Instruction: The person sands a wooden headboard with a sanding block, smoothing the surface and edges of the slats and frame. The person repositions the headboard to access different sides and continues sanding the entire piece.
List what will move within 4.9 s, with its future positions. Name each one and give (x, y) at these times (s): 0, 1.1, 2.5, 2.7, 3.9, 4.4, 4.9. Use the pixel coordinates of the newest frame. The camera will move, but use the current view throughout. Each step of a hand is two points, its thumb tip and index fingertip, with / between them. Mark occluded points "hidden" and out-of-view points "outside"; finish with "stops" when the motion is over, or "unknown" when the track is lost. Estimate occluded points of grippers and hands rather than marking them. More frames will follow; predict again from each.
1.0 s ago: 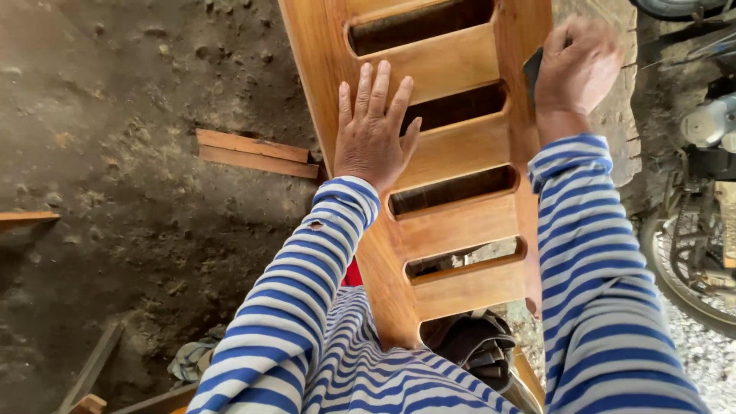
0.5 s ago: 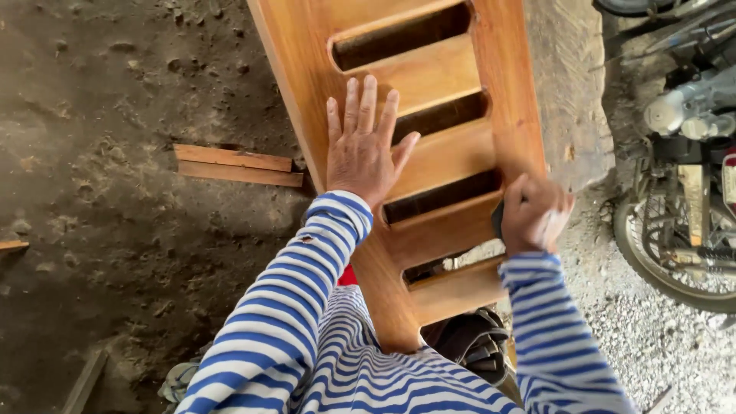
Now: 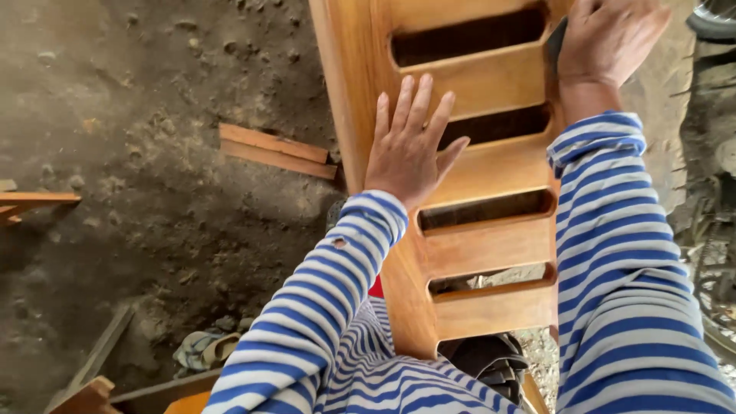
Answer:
dark sanding block: (558, 46) (553, 13) (569, 43) (563, 65) hidden (565, 287) (544, 71)
left hand: (465, 143)/(451, 98) (467, 146)/(450, 93) (473, 151)/(458, 98) (469, 147)/(458, 102) (470, 148)/(456, 100) (472, 153)/(456, 102) (476, 157)/(456, 99)
right hand: (600, 0)/(597, 23) (563, 24)/(560, 46) outside/(613, 26) (619, 21)/(608, 50) unknown

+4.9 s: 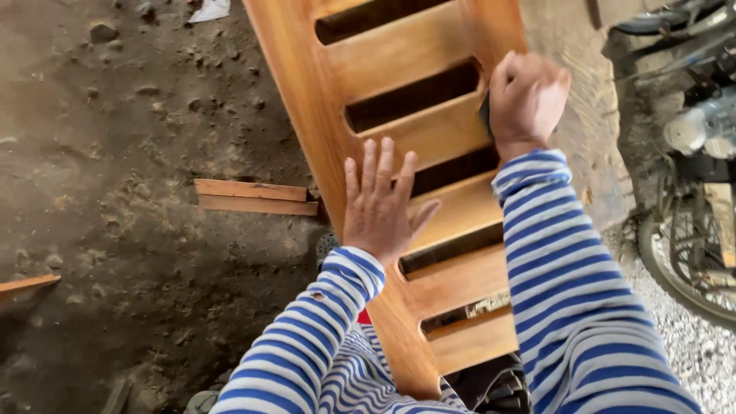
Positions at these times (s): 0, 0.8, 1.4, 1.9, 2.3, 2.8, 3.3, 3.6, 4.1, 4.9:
dark sanding block: (488, 113) (540, 254) (519, 129) (531, 219) (540, 287) (530, 208) (550, 338) (537, 291) (525, 255) (546, 245)
left hand: (440, 203)/(413, 153) (433, 196)/(414, 156) (442, 204)/(415, 155) (436, 198)/(414, 153) (434, 197)/(418, 159) (439, 202)/(415, 159) (435, 207)/(420, 170) (441, 210)/(419, 171) (434, 204)/(422, 173) (437, 205)/(424, 175)
right hand: (518, 58)/(515, 92) (566, 223)/(561, 246) (555, 80)/(552, 110) (511, 41)/(520, 57) (567, 250)/(564, 283) (565, 175)/(556, 200) (576, 305)/(566, 332) (563, 255)/(559, 286) (561, 227)/(553, 250) (577, 212)/(577, 244)

